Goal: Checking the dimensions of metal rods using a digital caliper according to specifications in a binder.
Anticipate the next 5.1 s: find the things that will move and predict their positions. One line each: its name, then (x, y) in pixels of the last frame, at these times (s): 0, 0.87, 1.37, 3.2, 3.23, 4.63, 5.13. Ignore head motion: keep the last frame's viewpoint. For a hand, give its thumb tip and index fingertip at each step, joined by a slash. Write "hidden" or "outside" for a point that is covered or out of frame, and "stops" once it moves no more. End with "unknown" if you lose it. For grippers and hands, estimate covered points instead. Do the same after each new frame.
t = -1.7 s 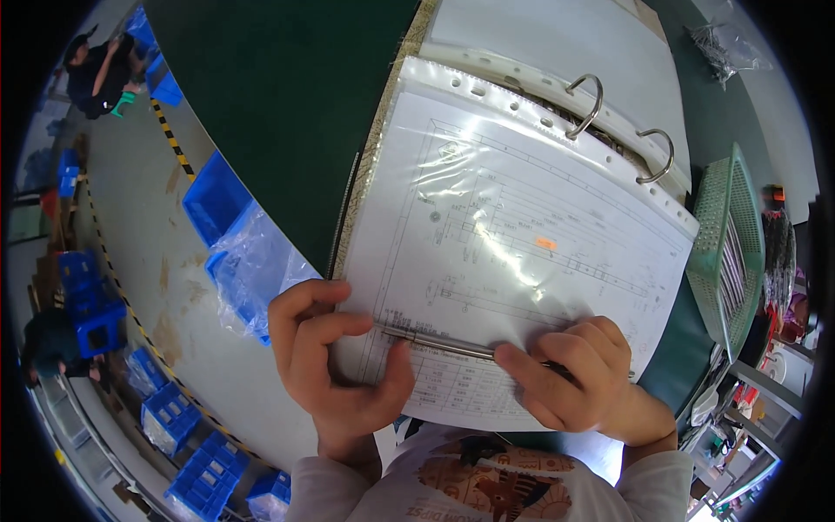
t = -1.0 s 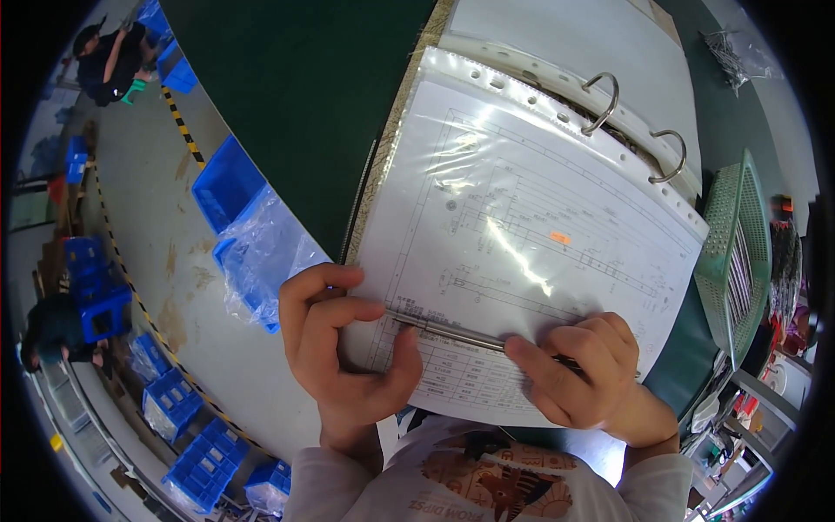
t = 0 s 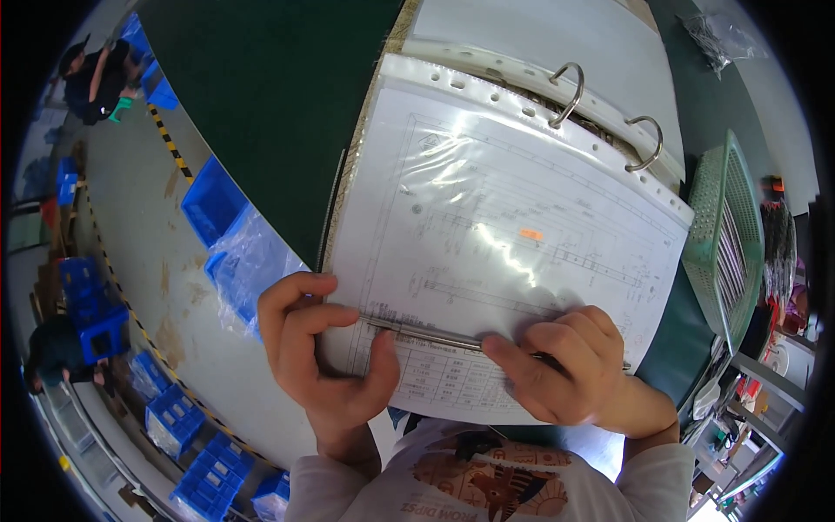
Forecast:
thin steel rod: (491, 348) (497, 346) (503, 345) (504, 338) (505, 337) (493, 308) (493, 308)
open ring binder of drawings: (539, 154) (539, 154) (539, 154) (539, 154) (539, 154) (567, 181) (563, 234)
left hand: (382, 337)/(350, 318) (382, 334)/(353, 317) (385, 331)/(362, 316) (367, 324)/(369, 312) (368, 323)/(370, 313) (377, 289)/(313, 224) (345, 362)/(333, 332)
right hand: (522, 362)/(498, 340) (524, 365)/(502, 338) (525, 359)/(505, 341) (529, 349)/(510, 327) (528, 348)/(510, 326) (574, 371)/(646, 295) (622, 389)/(648, 348)

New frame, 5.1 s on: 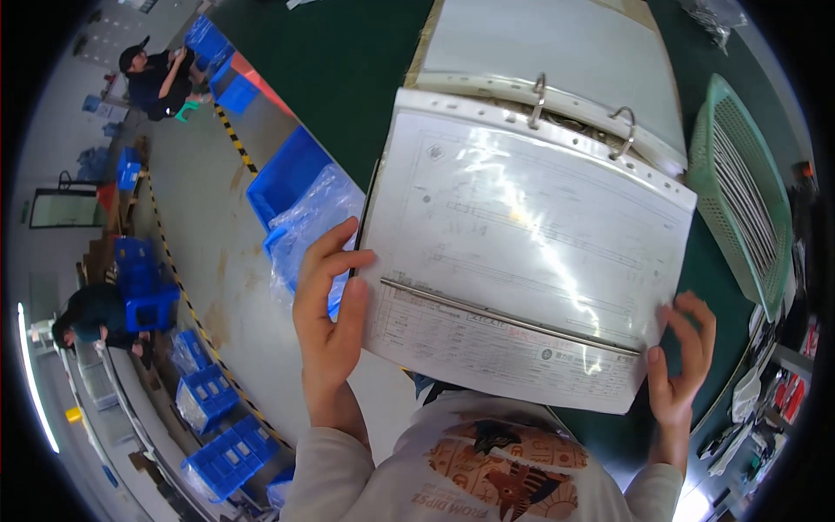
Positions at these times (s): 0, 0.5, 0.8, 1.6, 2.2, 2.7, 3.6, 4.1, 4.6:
thin steel rod: (511, 321) (515, 325) (524, 296) (559, 254) (562, 248) (561, 236) stops
left hand: (370, 284)/(362, 250) (379, 291)/(382, 279) (384, 262)/(381, 249) (422, 214)/(435, 201) (425, 206)/(436, 194) (426, 210)/(434, 195) (427, 203)/(429, 193) stops
right hand: (651, 355)/(675, 307) (644, 364)/(651, 352) (663, 333)/(673, 324) (688, 308)/(691, 301) (687, 303)/(690, 297) (683, 289)/(687, 284) stops

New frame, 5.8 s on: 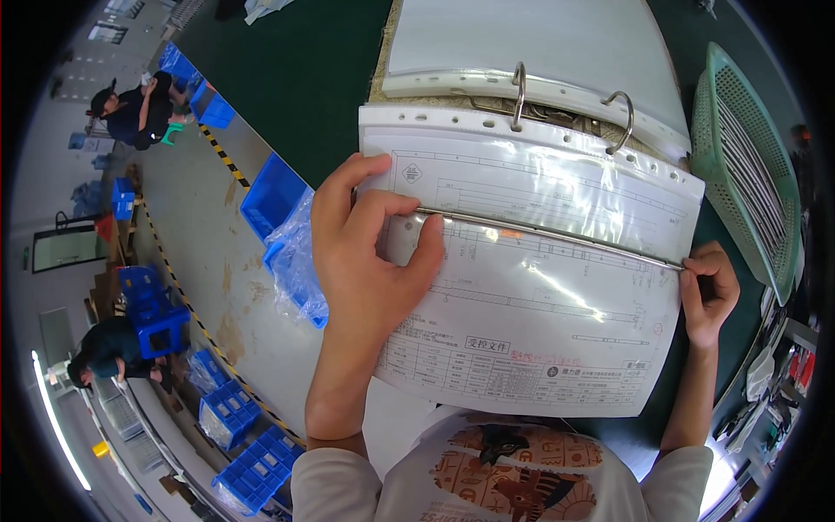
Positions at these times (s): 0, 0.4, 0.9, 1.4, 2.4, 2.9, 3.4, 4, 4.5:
thin steel rod: (553, 235) (551, 234) (550, 233) (549, 232) (547, 232) (547, 233) (541, 227) (544, 230) (529, 231)
left hand: (424, 223)/(407, 214) (424, 222)/(405, 214) (426, 222)/(404, 213) (427, 223)/(403, 212) (427, 224)/(403, 213) (424, 223)/(401, 211) (416, 221)/(388, 207) (433, 228)/(451, 202) (396, 182)/(405, 165)

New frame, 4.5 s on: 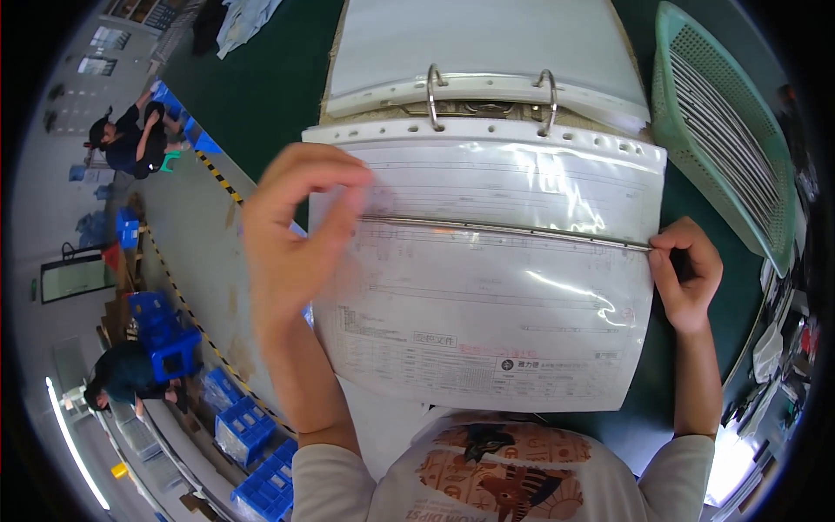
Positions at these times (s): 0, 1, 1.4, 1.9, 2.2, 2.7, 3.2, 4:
left hand: (356, 198)/(361, 182) (364, 222)/(362, 213) (364, 220)/(361, 213) (364, 226)/(365, 209) (433, 224)/(453, 206) (437, 223)/(450, 214) (435, 228)/(452, 221) (438, 227)/(448, 221)

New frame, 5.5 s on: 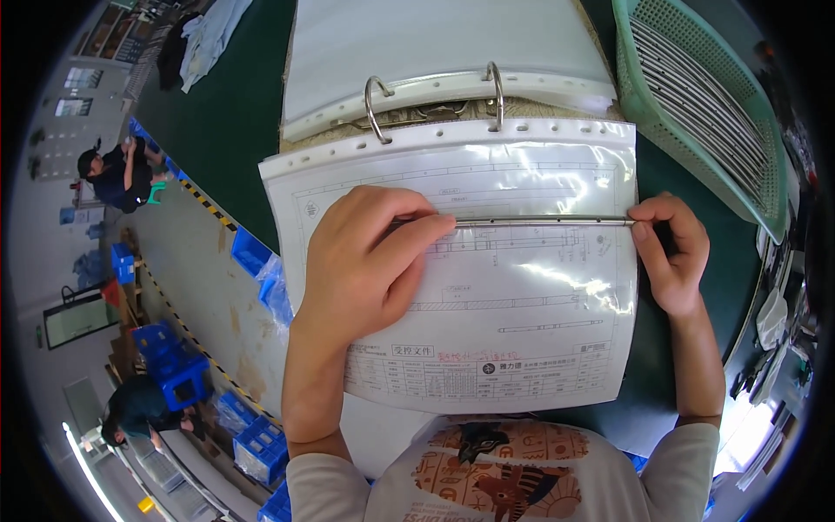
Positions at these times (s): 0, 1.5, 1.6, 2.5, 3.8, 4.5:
left hand: (408, 237)/(445, 222) (424, 250)/(480, 217) (425, 250)/(480, 218) (457, 209)/(493, 218) (473, 217)/(511, 219) (481, 226)/(506, 219)

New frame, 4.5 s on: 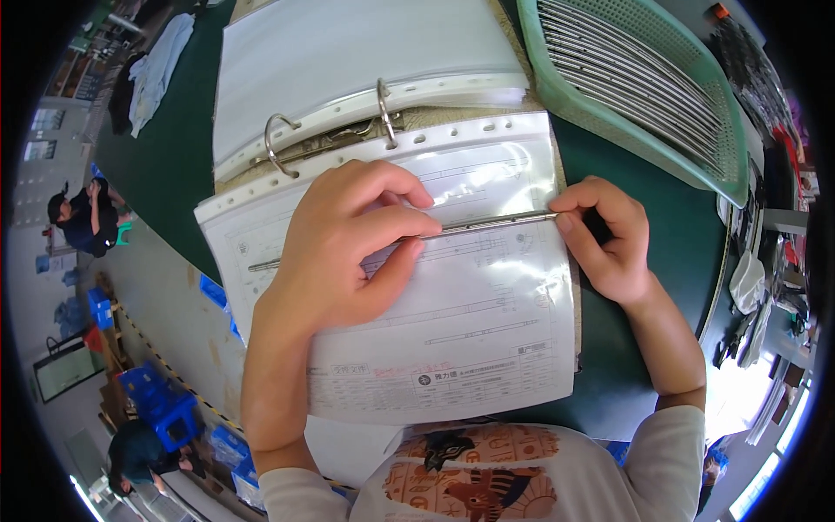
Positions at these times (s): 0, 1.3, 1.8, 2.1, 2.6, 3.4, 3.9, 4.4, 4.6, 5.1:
left hand: (402, 242)/(426, 232) (412, 242)/(460, 233) (408, 239)/(457, 231) stops
right hand: (563, 215)/(558, 206) (563, 219)/(558, 208) (543, 264)/(518, 217) (541, 260)/(516, 216) (582, 215)/(560, 200) (570, 221)/(546, 208) (567, 215)/(566, 206) (562, 215)/(564, 206) (563, 218)/(557, 205) (561, 252)/(560, 228)

